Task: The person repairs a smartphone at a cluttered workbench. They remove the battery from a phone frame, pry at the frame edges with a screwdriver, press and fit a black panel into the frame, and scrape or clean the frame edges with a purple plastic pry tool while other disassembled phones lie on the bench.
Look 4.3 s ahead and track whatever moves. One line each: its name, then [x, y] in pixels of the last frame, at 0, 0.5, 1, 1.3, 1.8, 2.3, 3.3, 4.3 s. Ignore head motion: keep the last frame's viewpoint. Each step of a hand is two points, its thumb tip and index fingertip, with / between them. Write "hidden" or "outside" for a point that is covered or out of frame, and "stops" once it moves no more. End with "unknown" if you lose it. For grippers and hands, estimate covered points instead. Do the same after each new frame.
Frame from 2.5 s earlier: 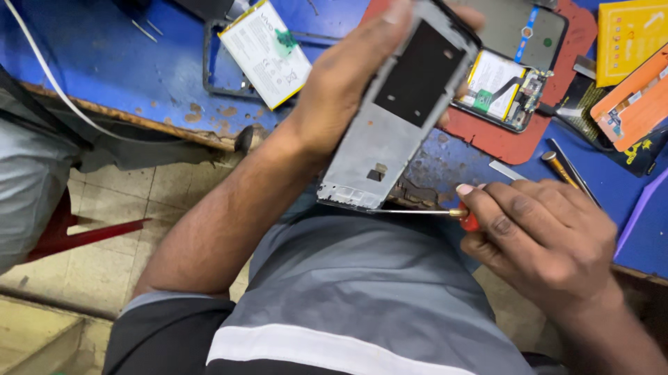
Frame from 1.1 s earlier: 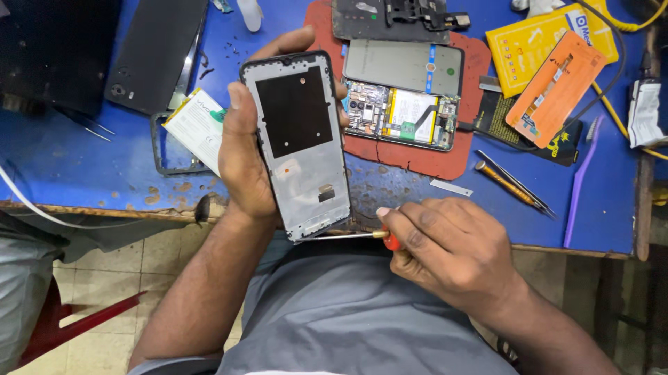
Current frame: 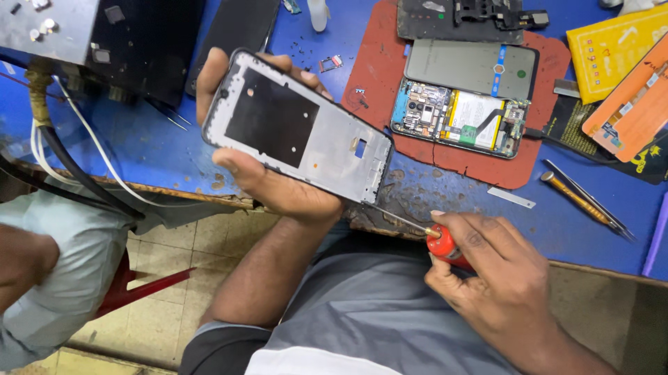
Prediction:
grey phone frame with black panel: [299, 129] [297, 138] [302, 141] [308, 143] [316, 146] [325, 149] [349, 146] [343, 105]
red electric screwdriver tool: [445, 243] [433, 239] [424, 235] [416, 232] [407, 227] [404, 225] [422, 237] [428, 251]
left hand: [219, 166]/[232, 79] [222, 189]/[222, 95] [232, 190]/[220, 90] [237, 195]/[234, 98] [252, 198]/[254, 105] [276, 213]/[258, 113] [362, 218]/[278, 118] [394, 167]/[297, 175]
right hand: [439, 256]/[442, 216] [429, 251]/[430, 209] [418, 249]/[421, 206] [412, 245]/[414, 201] [405, 240]/[404, 196] [402, 241]/[400, 193] [414, 248]/[418, 201] [418, 260]/[423, 214]

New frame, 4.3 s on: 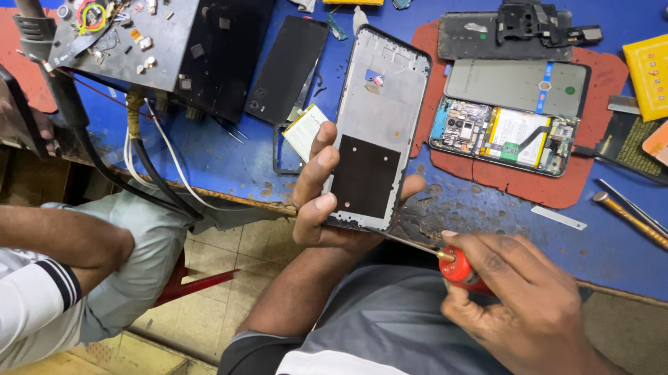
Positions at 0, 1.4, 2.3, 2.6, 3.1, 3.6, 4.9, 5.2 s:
grey phone frame with black panel: [379, 127] [456, 199] [459, 195] stops
red electric screwdriver tool: [458, 267] outside stops
small flat metal blade: [558, 218] [553, 220] [530, 249] [531, 224] [528, 210] hidden [583, 263] [556, 259]
metal tweezers: [634, 207] [634, 207] [634, 207] [641, 203] outside [582, 220] [589, 276] [588, 286]
left hand: [427, 184]/[335, 190] [445, 235]/[434, 154] [515, 248]/[523, 244] [517, 229]/[517, 223] [523, 226]/[528, 215] [551, 227]/[547, 225] [574, 284]/[565, 276] [581, 297]/[572, 289]
right hand: [450, 276]/[455, 231] [560, 236]/[571, 224] [524, 262]/[545, 259] [653, 211]/[662, 205] outside [583, 238]/[579, 208] [572, 279]/[565, 294] [591, 287]/[567, 300]

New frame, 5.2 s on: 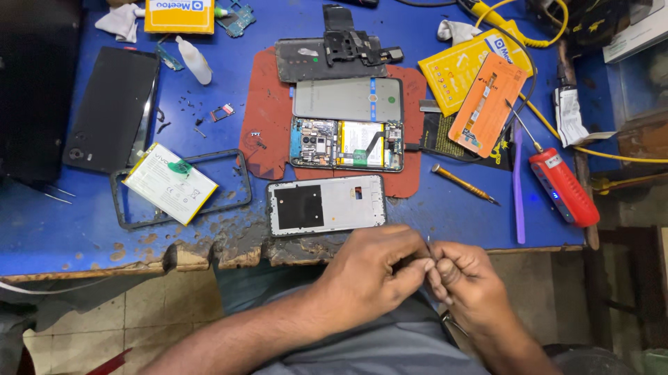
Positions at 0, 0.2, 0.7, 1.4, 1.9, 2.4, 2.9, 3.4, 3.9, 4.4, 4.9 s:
small flat metal blade: [404, 241] [389, 242] [360, 246] [395, 207] [298, 210] [285, 203] [285, 205] [285, 210] [285, 212] [282, 228] [277, 215]
metal tweezers: [432, 255] [452, 199] [452, 182] stops
left hand: [427, 266]/[421, 262] [412, 259]/[413, 250] [359, 256]/[346, 233] [301, 242]/[262, 169] [290, 227]/[286, 158] [289, 223]/[287, 160] [291, 221]/[287, 163] [290, 225]/[287, 162] [297, 223]/[287, 165] [289, 230]/[289, 165] [271, 226]/[288, 156]
right hand: [441, 253]/[430, 269] [474, 218]/[464, 201] [376, 257]/[377, 233] [398, 212]/[398, 202] [309, 210]/[308, 195] [298, 205]/[297, 189] [289, 213]/[294, 198] [291, 212]/[296, 200] [288, 218]/[294, 201] [291, 229]/[291, 219] [290, 218]/[293, 205]

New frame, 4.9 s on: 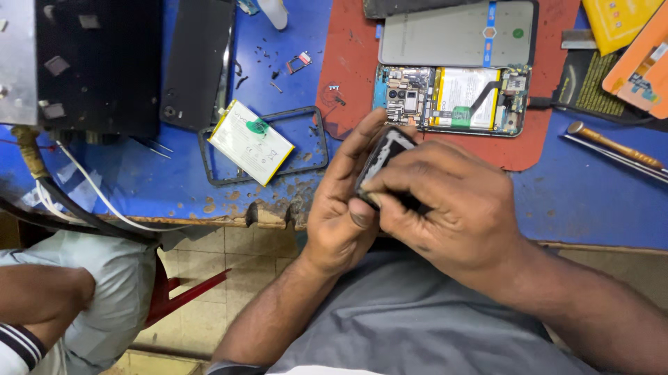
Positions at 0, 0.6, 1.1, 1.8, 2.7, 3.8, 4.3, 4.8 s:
grey phone frame with black panel: [417, 187] [406, 228] [393, 231] [383, 230] [371, 187] [378, 184] [372, 179] [370, 180]
small flat metal blade: [364, 194] [352, 171] [351, 173] [353, 185] [344, 256] [352, 263] [346, 257] [341, 277]
left hand: [358, 211]/[379, 118] [325, 173]/[385, 122] [330, 166]/[387, 131] [326, 149]/[393, 125] [314, 103]/[378, 103] [315, 102]/[380, 94] [310, 97]/[372, 89] [313, 99]/[376, 97]
right hand: [379, 197]/[384, 183] [365, 171]/[370, 160] [359, 172]/[360, 159] [365, 184]/[364, 172] [354, 253]/[352, 244] [363, 256]/[362, 251] [358, 251]/[359, 245] [356, 270]/[346, 262]

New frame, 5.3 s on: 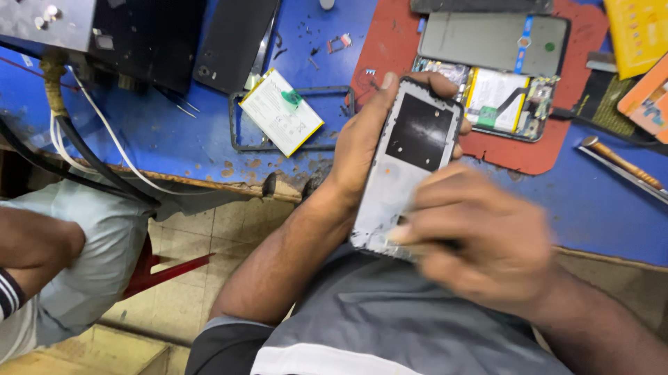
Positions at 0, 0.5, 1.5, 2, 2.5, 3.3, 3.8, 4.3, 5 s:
grey phone frame with black panel: [406, 169] [477, 189] [458, 172] [456, 172] [456, 174] [463, 173] [467, 176] [472, 188] [468, 186]
small flat metal blade: [446, 243] [535, 246] [421, 144] [414, 137] [413, 136] [410, 165] [406, 192] [411, 199] [436, 150]
left hand: [382, 76]/[440, 90] [438, 76]/[489, 54] [424, 221]/[424, 123] [419, 216]/[415, 122] [419, 214]/[409, 120] [420, 203]/[420, 120] [422, 202]/[429, 122] [427, 207]/[448, 125] [433, 223]/[442, 138]
right hand: [418, 244]/[413, 225] [547, 245]/[544, 237] [438, 152]/[444, 133] [426, 144]/[433, 128] [423, 143]/[430, 130] [421, 167]/[426, 151] [409, 195]/[416, 182] [422, 204]/[419, 189] [441, 156]/[449, 143]

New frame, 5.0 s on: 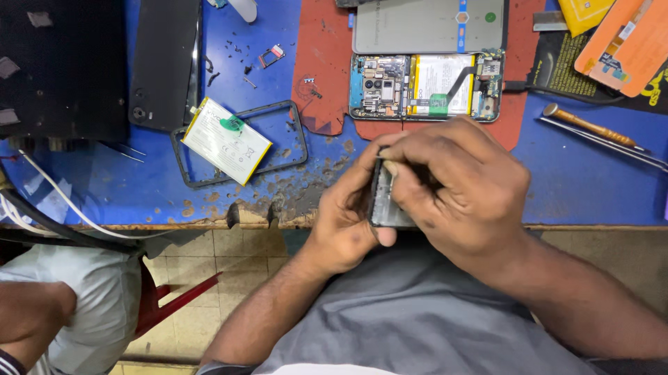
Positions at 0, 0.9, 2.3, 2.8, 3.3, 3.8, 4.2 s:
grey phone frame with black panel: [428, 187] [418, 183] [429, 191] [423, 240] [389, 221] stops
small flat metal blade: [384, 159] [374, 147] [365, 217] [364, 178] [352, 148] [349, 159] [354, 147]
left hand: [393, 239]/[397, 137] [377, 228]/[380, 127] [380, 227]/[395, 135] [348, 202]/[398, 117] [326, 153]/[383, 102] [327, 155]/[383, 148] [332, 159]/[378, 137]
right hand: [391, 164]/[395, 151] [385, 150]/[388, 132] [377, 221]/[377, 213] [378, 182]/[380, 165] [366, 149]/[367, 135] [360, 157]/[359, 144] [364, 148]/[374, 142]

